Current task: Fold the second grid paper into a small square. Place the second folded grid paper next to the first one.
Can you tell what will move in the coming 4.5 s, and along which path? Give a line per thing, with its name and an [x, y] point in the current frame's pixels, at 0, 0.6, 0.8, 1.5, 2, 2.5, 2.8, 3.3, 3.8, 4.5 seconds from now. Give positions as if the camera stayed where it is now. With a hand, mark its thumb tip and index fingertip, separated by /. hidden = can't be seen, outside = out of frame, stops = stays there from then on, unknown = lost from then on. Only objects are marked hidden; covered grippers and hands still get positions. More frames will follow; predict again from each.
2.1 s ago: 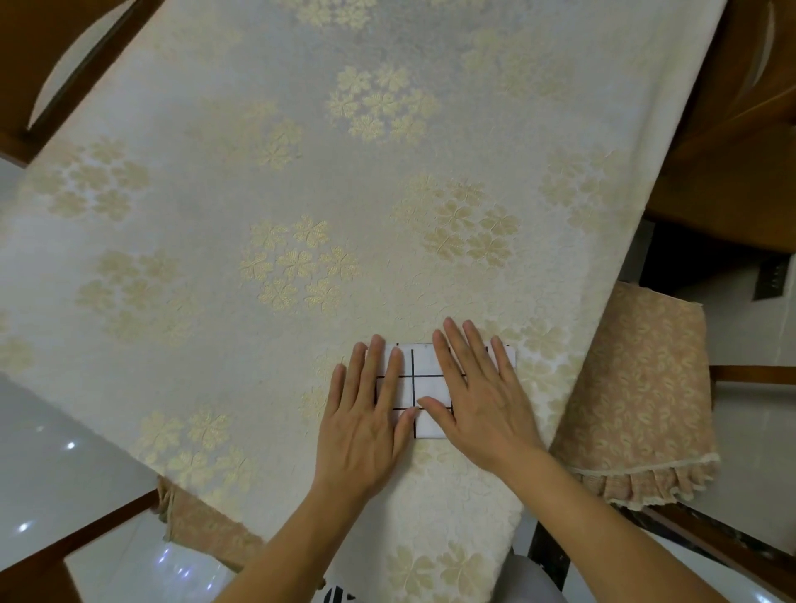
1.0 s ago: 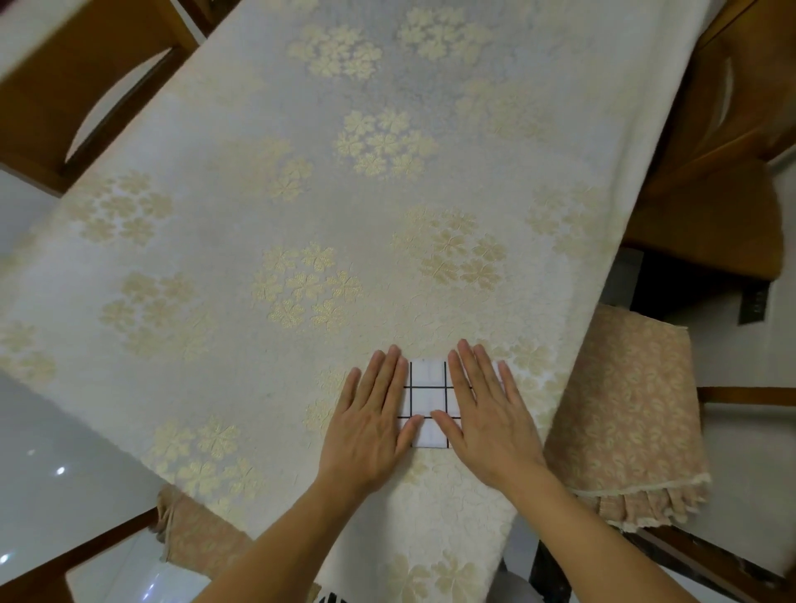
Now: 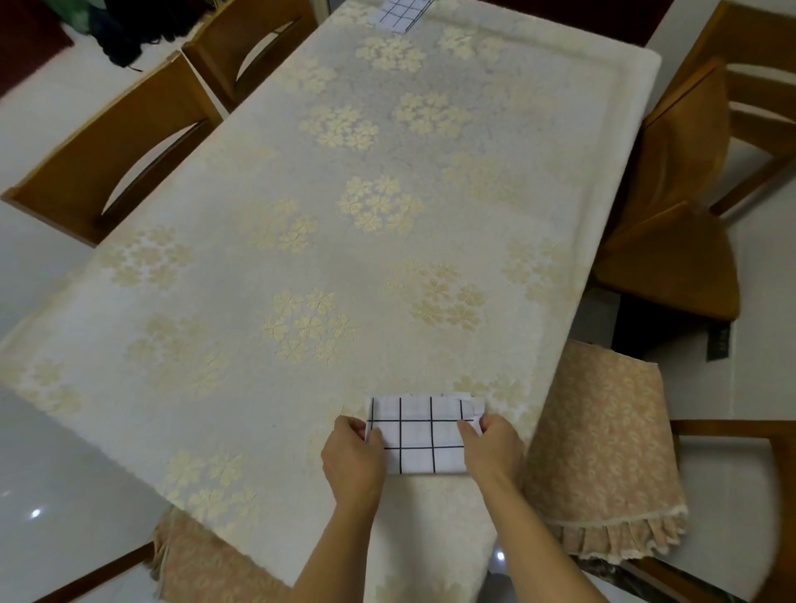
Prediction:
folded white grid paper: [424, 434] [408, 399] [392, 396] [362, 544] outside hidden hidden hidden hidden hidden
left hand: [369, 433]/[366, 432] [334, 391]/[342, 398] [300, 372]/[312, 401] [212, 600]/outside outside unknown
right hand: [463, 421]/[473, 434] [466, 378]/[463, 380] [468, 355]/[468, 386] [430, 442]/[457, 486] outside outside unknown

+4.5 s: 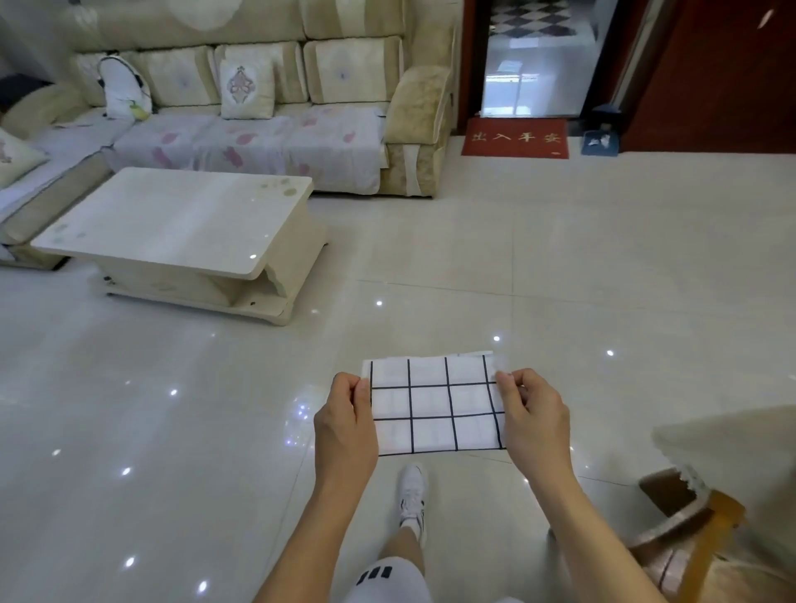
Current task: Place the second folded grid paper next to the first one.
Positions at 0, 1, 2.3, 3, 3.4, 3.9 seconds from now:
folded white grid paper: [434, 403] [539, 223] outside outside outside outside
left hand: [359, 381]/[365, 400] [496, 195]/[495, 208] outside outside outside outside
right hand: [505, 375]/[501, 399] [596, 224]/[587, 240] outside outside outside outside

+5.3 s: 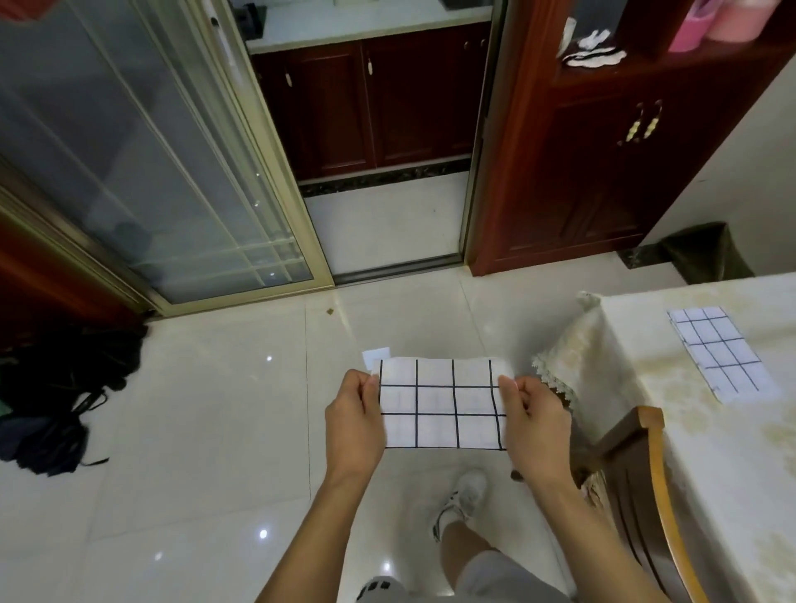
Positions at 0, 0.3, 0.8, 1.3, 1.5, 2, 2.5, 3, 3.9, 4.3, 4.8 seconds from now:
folded white grid paper: [440, 403] [489, 301] [578, 243] [684, 227] [715, 237] [758, 297] [752, 340] [759, 339] [748, 343] [739, 346] [731, 349]
left hand: [369, 377]/[376, 400] [427, 275]/[432, 293] [532, 206]/[529, 222] [649, 186]/[647, 197] [687, 196]/[682, 204] [736, 256]/[729, 256] [731, 297]/[724, 296] [719, 294]/[726, 293] [682, 333]/[712, 317] [675, 333]/[701, 319] [659, 344]/[675, 330]
right hand: [508, 377]/[511, 411] [549, 284]/[544, 304] [639, 248]/[630, 267] [750, 250]/[728, 264] [782, 265]/[751, 276] outside outside/[787, 387] [795, 396]/outside [695, 360]/[741, 373] [685, 362]/[730, 374] [678, 365]/[714, 382]

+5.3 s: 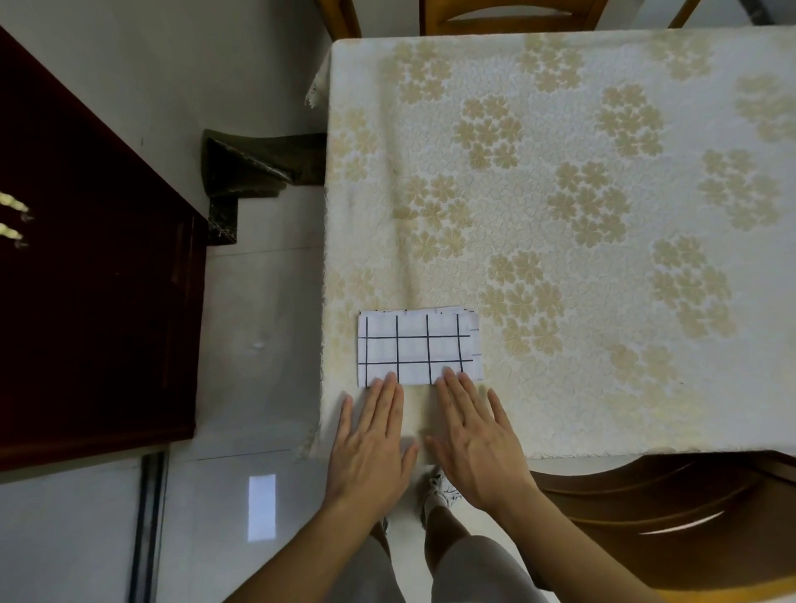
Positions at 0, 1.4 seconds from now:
left hand: [415, 439]/[392, 392] [404, 421]/[378, 378]
right hand: [431, 435]/[447, 387] [445, 424]/[465, 381]

